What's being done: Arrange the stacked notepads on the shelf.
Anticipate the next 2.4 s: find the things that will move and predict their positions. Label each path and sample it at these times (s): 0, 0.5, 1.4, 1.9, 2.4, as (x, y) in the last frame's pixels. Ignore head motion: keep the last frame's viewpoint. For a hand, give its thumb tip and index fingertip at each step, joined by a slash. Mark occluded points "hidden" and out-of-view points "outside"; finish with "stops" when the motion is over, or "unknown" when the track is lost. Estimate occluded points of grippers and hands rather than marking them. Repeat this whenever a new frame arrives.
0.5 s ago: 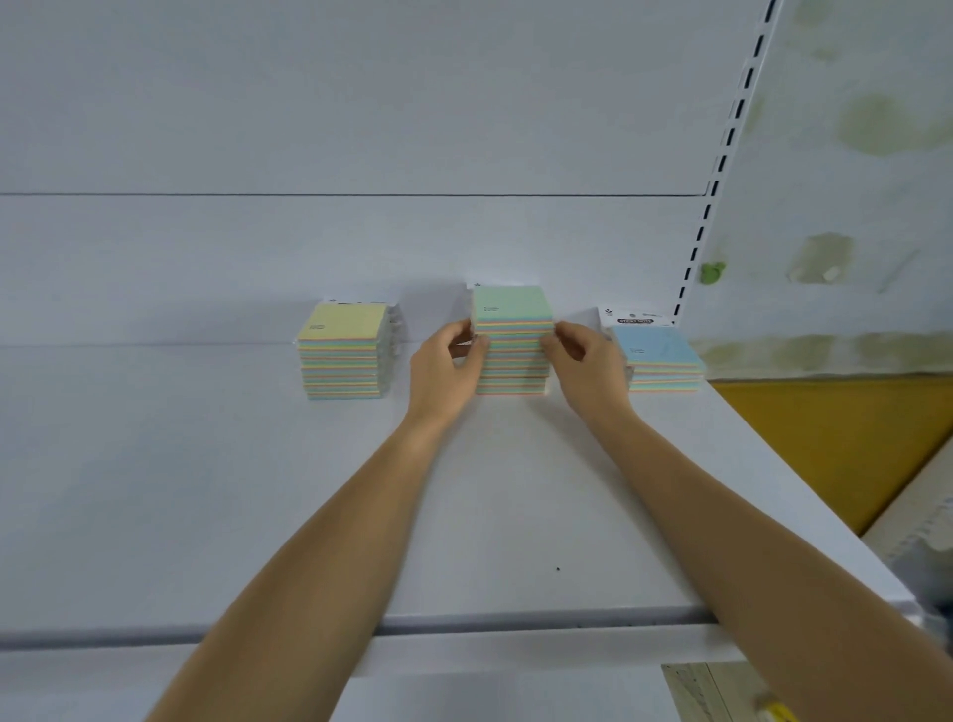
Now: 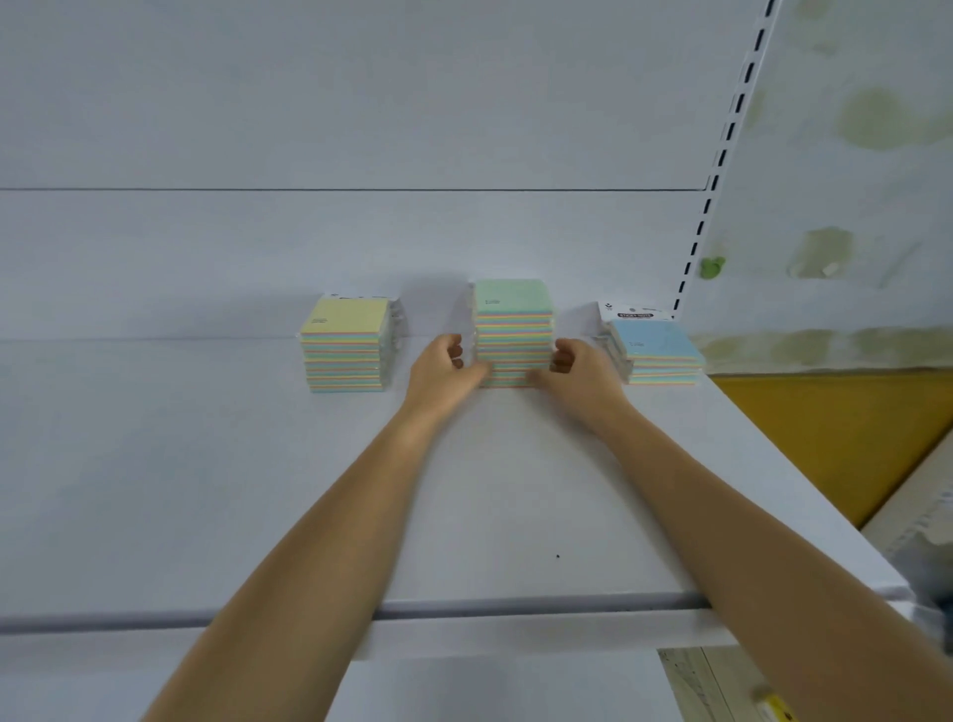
left hand: (496, 362)/(462, 338) (486, 377)/(478, 363) (634, 369)/(627, 354) (632, 379)/(630, 352) (638, 354)/(628, 350)
right hand: (528, 371)/(539, 346) (540, 377)/(542, 374) (696, 360)/(689, 348) (699, 377)/(680, 356) (700, 362)/(684, 355)

